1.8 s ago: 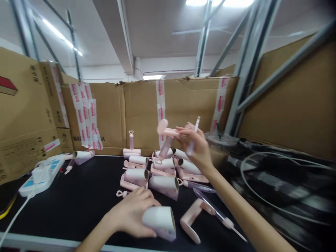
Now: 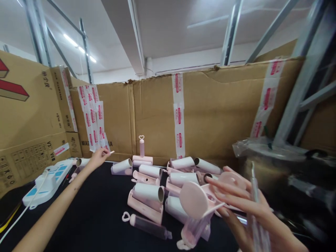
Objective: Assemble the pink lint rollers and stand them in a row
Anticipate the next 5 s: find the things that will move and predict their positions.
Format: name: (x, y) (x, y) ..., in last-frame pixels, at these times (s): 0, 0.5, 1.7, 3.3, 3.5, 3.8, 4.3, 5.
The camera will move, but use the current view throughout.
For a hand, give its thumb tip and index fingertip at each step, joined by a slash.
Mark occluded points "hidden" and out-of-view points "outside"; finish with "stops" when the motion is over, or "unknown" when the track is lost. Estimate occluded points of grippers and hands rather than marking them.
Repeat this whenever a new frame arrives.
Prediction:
pink lint roller frame: (205, 200) (198, 197) (178, 180) (164, 175) (161, 153) (163, 151) (163, 160) hidden
clear handle with pink heart loop: (193, 232) (195, 232) (182, 222) (176, 195) (164, 193) (147, 190) (119, 185) (84, 183)
slim tool with clear handle: (257, 213) (254, 222) (225, 204) (166, 161) hidden hidden hidden hidden
left hand: (109, 153)/(109, 153) (128, 167)/(128, 167) (137, 166)/(147, 169) unknown
right hand: (216, 205)/(214, 195) (213, 203)/(214, 197) (197, 193)/(195, 187) (156, 178)/(164, 176) (154, 153)/(161, 154) (161, 147)/(163, 149) (163, 136)/(158, 146) (184, 172)/(177, 161)

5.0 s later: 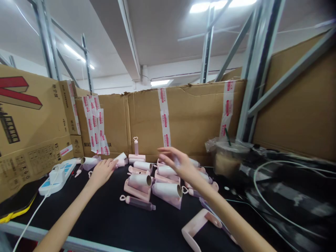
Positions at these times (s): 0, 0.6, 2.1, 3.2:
clear handle with pink heart loop: (92, 173) hidden (113, 170) (113, 170)
clear handle with pink heart loop: (136, 146) (136, 146) (128, 136) (117, 166)
pink lint roller frame: (137, 157) (137, 157) (138, 143) (177, 159)
white lint roll: hidden hidden (141, 150) (181, 170)
slim tool with clear handle: hidden (212, 230) (226, 206) (205, 180)
left hand: (113, 169)/(118, 162) (117, 173)/(120, 169) (134, 139)/(131, 135) (123, 167)/(124, 162)
right hand: (160, 157)/(158, 152) (203, 229)/(192, 220) (202, 200)/(199, 193) (187, 164)/(185, 168)

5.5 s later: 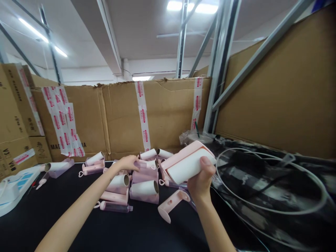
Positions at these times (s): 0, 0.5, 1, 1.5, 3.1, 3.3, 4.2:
clear handle with pink heart loop: hidden (108, 148) (64, 180) (88, 184) stops
pink lint roller frame: hidden hidden hidden (142, 178) (110, 196) (109, 192) (120, 193)
white lint roll: hidden hidden hidden (149, 190) (119, 198) (117, 192) (128, 195)
clear purple roller cover: (145, 168) (119, 160) (74, 194) stops
slim tool with clear handle: hidden hidden hidden (168, 191) (151, 193) (144, 201) (140, 181)
left hand: (140, 170)/(138, 166) (112, 156)/(110, 155) (70, 184)/(67, 181) (80, 172)/(79, 179) (119, 171)/(123, 174) (118, 172)/(120, 172) (119, 174)/(124, 173)

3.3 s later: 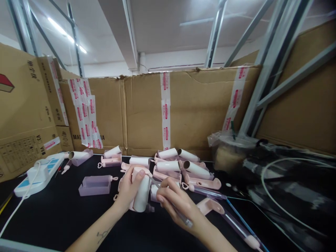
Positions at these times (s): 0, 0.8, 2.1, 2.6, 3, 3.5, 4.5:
pink lint roller frame: (132, 190) (146, 194) (130, 201) (129, 196) (127, 195) (125, 200) (135, 189)
white lint roll: (142, 193) (156, 198) (140, 205) (138, 197) (137, 197) (134, 203) (144, 190)
slim tool with clear handle: (177, 210) (170, 185) (192, 198) (173, 207) (176, 213) (175, 216) (161, 186)
left hand: (142, 170)/(143, 171) (146, 173)/(149, 173) (142, 172)/(145, 178) (137, 168)/(139, 172) (141, 175)/(141, 171) (138, 171)/(141, 178) (146, 168)/(141, 172)
right hand: (161, 195)/(158, 201) (152, 199)/(167, 188) (177, 186)/(172, 198) (162, 195)/(160, 203) (163, 197)/(159, 203) (163, 202)/(158, 207) (143, 196)/(149, 173)

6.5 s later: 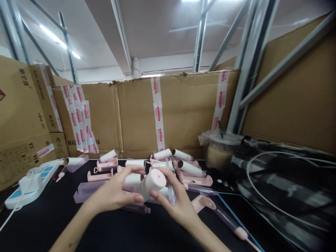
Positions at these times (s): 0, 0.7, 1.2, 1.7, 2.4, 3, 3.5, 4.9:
white lint roll: (152, 184) (82, 177) (85, 182) (68, 171) (78, 173) (78, 170) (78, 171) (76, 174)
slim tool with clear handle: (171, 185) (112, 160) (104, 176) (113, 163) (110, 169) (110, 170) (112, 168) (119, 163)
left hand: (135, 185)/(137, 168) (91, 179)/(90, 168) (92, 183)/(92, 175) (73, 161)/(73, 158) (63, 163)/(72, 163) (61, 160)/(69, 159) (60, 162)/(68, 160) (66, 162)/(69, 160)
right hand: (152, 189)/(154, 171) (99, 158)/(100, 164) (93, 177)/(95, 180) (103, 162)/(106, 167) (100, 166)/(101, 171) (99, 166)/(101, 173) (100, 165)/(102, 172) (106, 159)/(109, 166)

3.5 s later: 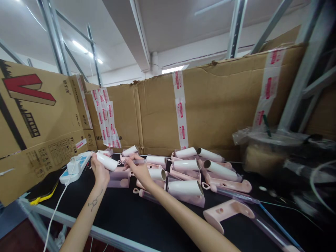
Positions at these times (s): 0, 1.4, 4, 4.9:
white lint roll: (107, 162) (106, 164) hidden (119, 169)
slim tool with clear handle: (135, 162) (141, 158) (284, 201) hidden
right hand: (126, 158)/(127, 164) (130, 153)/(133, 160) (299, 207)/(278, 198) (194, 199)/(186, 180)

